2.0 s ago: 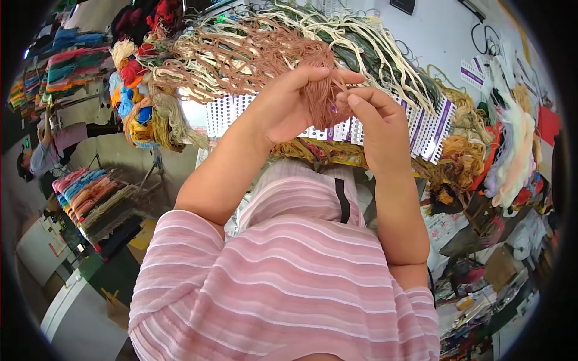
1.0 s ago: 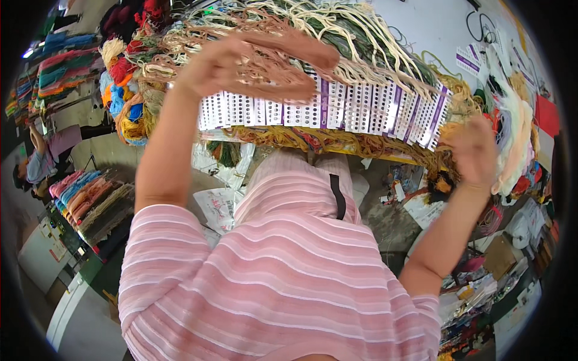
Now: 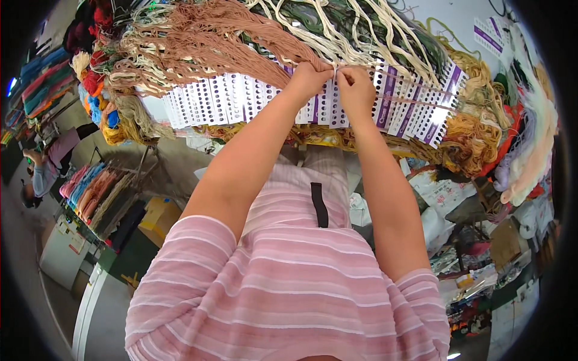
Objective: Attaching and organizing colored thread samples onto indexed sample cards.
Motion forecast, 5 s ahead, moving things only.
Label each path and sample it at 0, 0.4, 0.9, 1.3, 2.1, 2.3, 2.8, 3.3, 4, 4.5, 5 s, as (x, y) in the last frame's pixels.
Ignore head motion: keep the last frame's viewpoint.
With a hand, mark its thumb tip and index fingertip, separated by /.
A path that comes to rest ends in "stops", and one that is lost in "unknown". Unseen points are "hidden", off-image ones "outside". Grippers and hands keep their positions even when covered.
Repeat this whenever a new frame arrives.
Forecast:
brown thread bundle: (248, 41) (252, 39) (258, 40) (176, 36) (219, 148) (185, 136) (206, 130) (251, 102) (284, 91) (280, 102) (145, 70)
left hand: (333, 73)/(333, 74) (302, 59)/(305, 61) (328, 75)/(329, 67) (148, 21)/(149, 12) (188, 130)/(253, 102) (206, 195)/(237, 96) (242, 197)/(293, 70) (312, 172)/(335, 58) (330, 179)/(369, 55) (255, 149)/(331, 114) (74, 84)/(76, 93)
right hand: (340, 74)/(341, 73) (355, 82)/(355, 75) (353, 76)/(355, 72) (359, 71)/(359, 68) (269, 164)/(260, 151) (258, 186)/(242, 170) (309, 201)/(275, 182) (346, 158)/(342, 139) (365, 148)/(361, 133) (425, 160)/(409, 159) (540, 195)/(539, 189)

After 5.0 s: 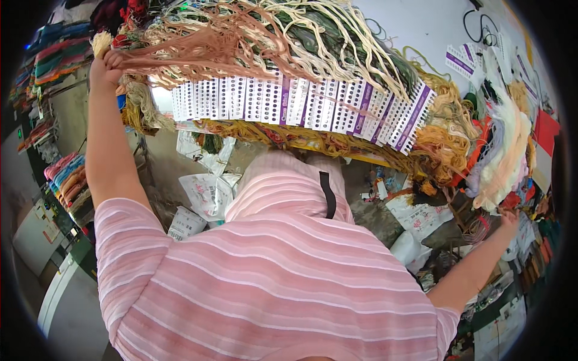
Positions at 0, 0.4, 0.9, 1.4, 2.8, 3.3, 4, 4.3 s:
brown thread bundle: (176, 54) (212, 48) (186, 47) (265, 59) (237, 30) (286, 75) (273, 66) (275, 67)
left hand: (114, 44)/(115, 51) (169, 41)/(172, 44) (232, 51)/(240, 49) (331, 88)/(330, 91) (222, 5)/(220, 5) (286, 40)/(326, 54) (292, 72)/(321, 55) (293, 76)/(323, 61)
right hand: (516, 203)/(515, 198) (499, 174)/(498, 167) (485, 146)/(484, 136) (341, 88)/(340, 90) (352, 88)/(352, 84) (318, 86)/(308, 77) (315, 100)/(299, 93) (317, 105)/(301, 98)

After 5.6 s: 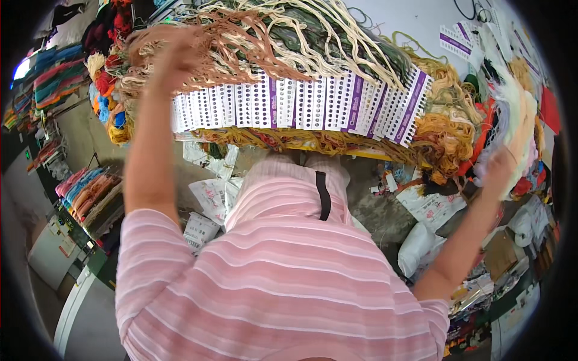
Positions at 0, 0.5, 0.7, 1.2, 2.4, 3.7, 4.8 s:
brown thread bundle: (172, 45) (260, 56) (262, 58) (260, 54) (256, 35) (229, 107) (194, 114)
left hand: (188, 35)/(197, 37) (331, 84)/(332, 85) (333, 85)/(334, 86) (302, 68)/(307, 71) (265, 43)/(278, 38) (211, 73)/(263, 59) (193, 101)/(238, 76)
right hand: (497, 154)/(496, 144) (338, 86)/(339, 86) (340, 88)/(340, 87) (353, 90)/(355, 82) (337, 78)/(339, 70) (251, 93)/(253, 89) (244, 120)/(228, 115)

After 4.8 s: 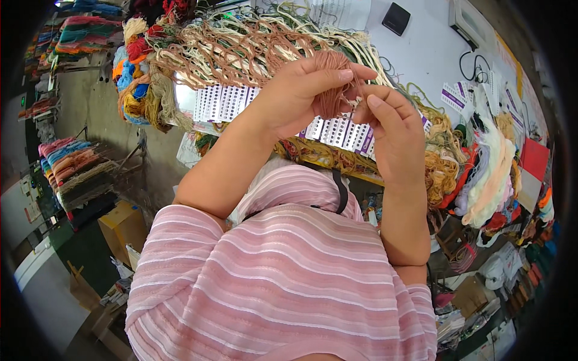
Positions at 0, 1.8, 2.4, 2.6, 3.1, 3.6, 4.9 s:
brown thread bundle: (331, 81) (307, 76) (308, 72) (320, 72) (302, 65) (365, 85) (352, 72)
left hand: (348, 72)/(365, 73) (356, 116)/(356, 117) (339, 93)/(343, 96) (355, 100)/(356, 103) (296, 52)/(292, 47) (362, 57)/(385, 73) (367, 85)/(379, 68)
right hand: (373, 96)/(359, 91) (365, 114)/(364, 116) (372, 123)/(374, 118) (376, 120)/(378, 117) (370, 118)/(370, 115) (370, 91)/(366, 87) (374, 100)/(371, 96)

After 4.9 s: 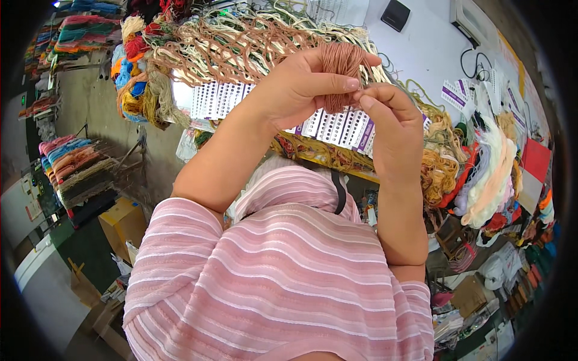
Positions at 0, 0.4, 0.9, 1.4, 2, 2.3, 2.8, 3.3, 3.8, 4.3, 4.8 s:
brown thread bundle: (341, 68) (361, 64) (272, 52) (298, 52) (317, 78) (317, 78) (322, 79) (317, 55) (347, 91) (336, 101) (336, 70)
left hand: (356, 81)/(371, 63) (372, 84)/(385, 65) (201, 15)/(197, 19) (345, 85)/(343, 82) (364, 112)/(362, 116) (347, 95)/(348, 99) (362, 108)/(357, 104) (299, 24)/(301, 23) (358, 64)/(385, 78) (348, 66)/(380, 81) (355, 78)/(371, 68)
right hand: (365, 97)/(363, 92) (382, 104)/(380, 99) (490, 200)/(489, 193) (435, 150)/(433, 145) (369, 115)/(369, 114) (373, 119)/(375, 114) (374, 115)/(375, 111) (378, 107)/(379, 105) (377, 91)/(371, 89) (361, 101)/(357, 96) (365, 101)/(360, 93)

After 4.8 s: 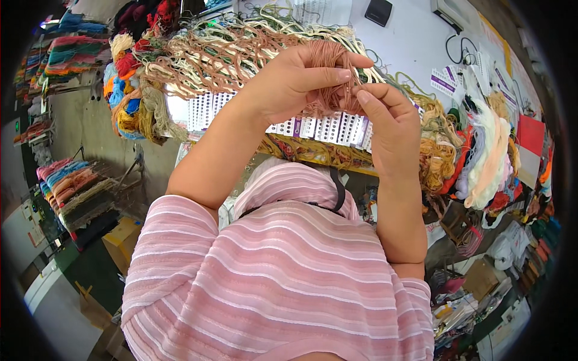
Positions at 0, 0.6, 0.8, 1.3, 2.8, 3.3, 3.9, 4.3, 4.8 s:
brown thread bundle: (331, 68) (338, 59) (336, 72) (255, 61) (330, 76) (323, 57) (372, 87) (346, 95) (329, 83)
left hand: (350, 74)/(363, 64) (358, 69)/(373, 58) (326, 65)/(348, 70) (181, 23)/(179, 28) (371, 104)/(372, 104) (313, 36)/(312, 34) (387, 63)/(409, 79) (362, 66)/(393, 79) (357, 93)/(383, 80)
right hand: (361, 95)/(356, 88) (362, 90)/(357, 85) (406, 114)/(404, 114) (509, 241)/(509, 241) (388, 120)/(390, 117) (381, 119)/(380, 118) (388, 87)/(382, 82) (375, 106)/(366, 98) (368, 128)/(356, 122)

